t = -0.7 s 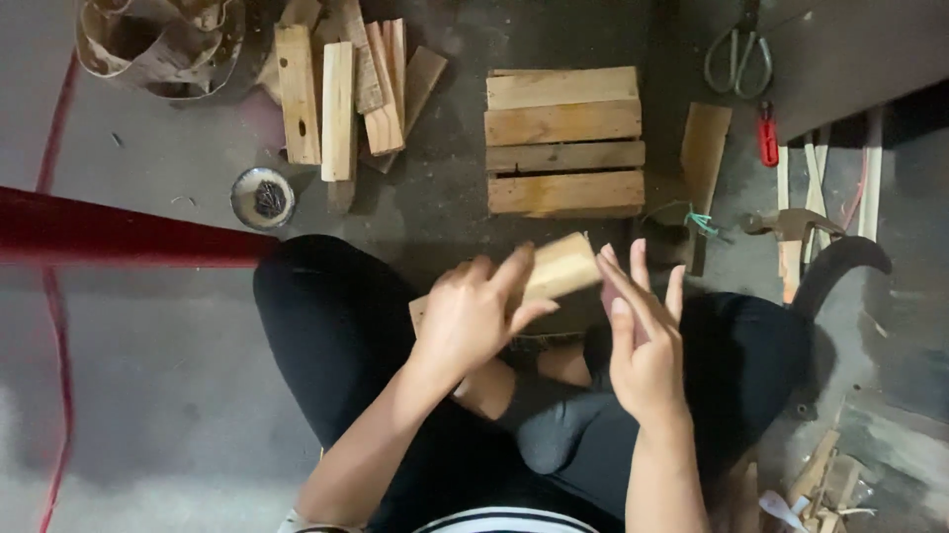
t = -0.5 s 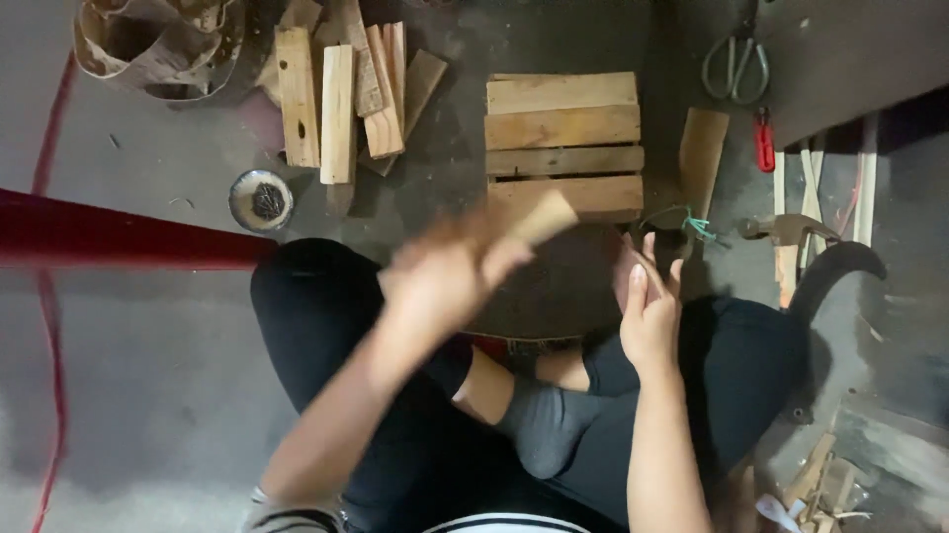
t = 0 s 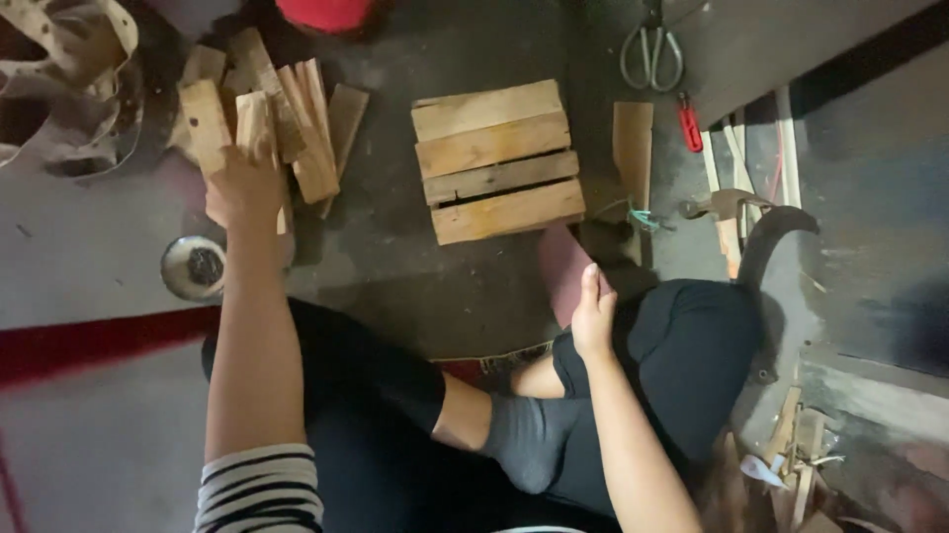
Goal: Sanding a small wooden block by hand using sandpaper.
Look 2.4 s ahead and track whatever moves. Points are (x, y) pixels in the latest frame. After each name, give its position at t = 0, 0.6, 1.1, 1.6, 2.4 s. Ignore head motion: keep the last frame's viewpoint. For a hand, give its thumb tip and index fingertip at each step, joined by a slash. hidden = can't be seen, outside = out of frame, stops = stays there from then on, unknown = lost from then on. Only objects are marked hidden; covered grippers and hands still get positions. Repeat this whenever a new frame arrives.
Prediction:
maroon sandpaper sheet: (564, 274) (546, 268) (538, 279) (388, 193) (378, 193)
left hand: (269, 139)/(229, 147) (347, 140)/(286, 93) (511, 291)/(493, 279) (389, 198)/(373, 196) (280, 189)/(239, 178)
right hand: (591, 271)/(582, 268) (584, 242)/(570, 248) (582, 259)/(552, 255) (608, 263)/(617, 243) (591, 262)/(597, 237)

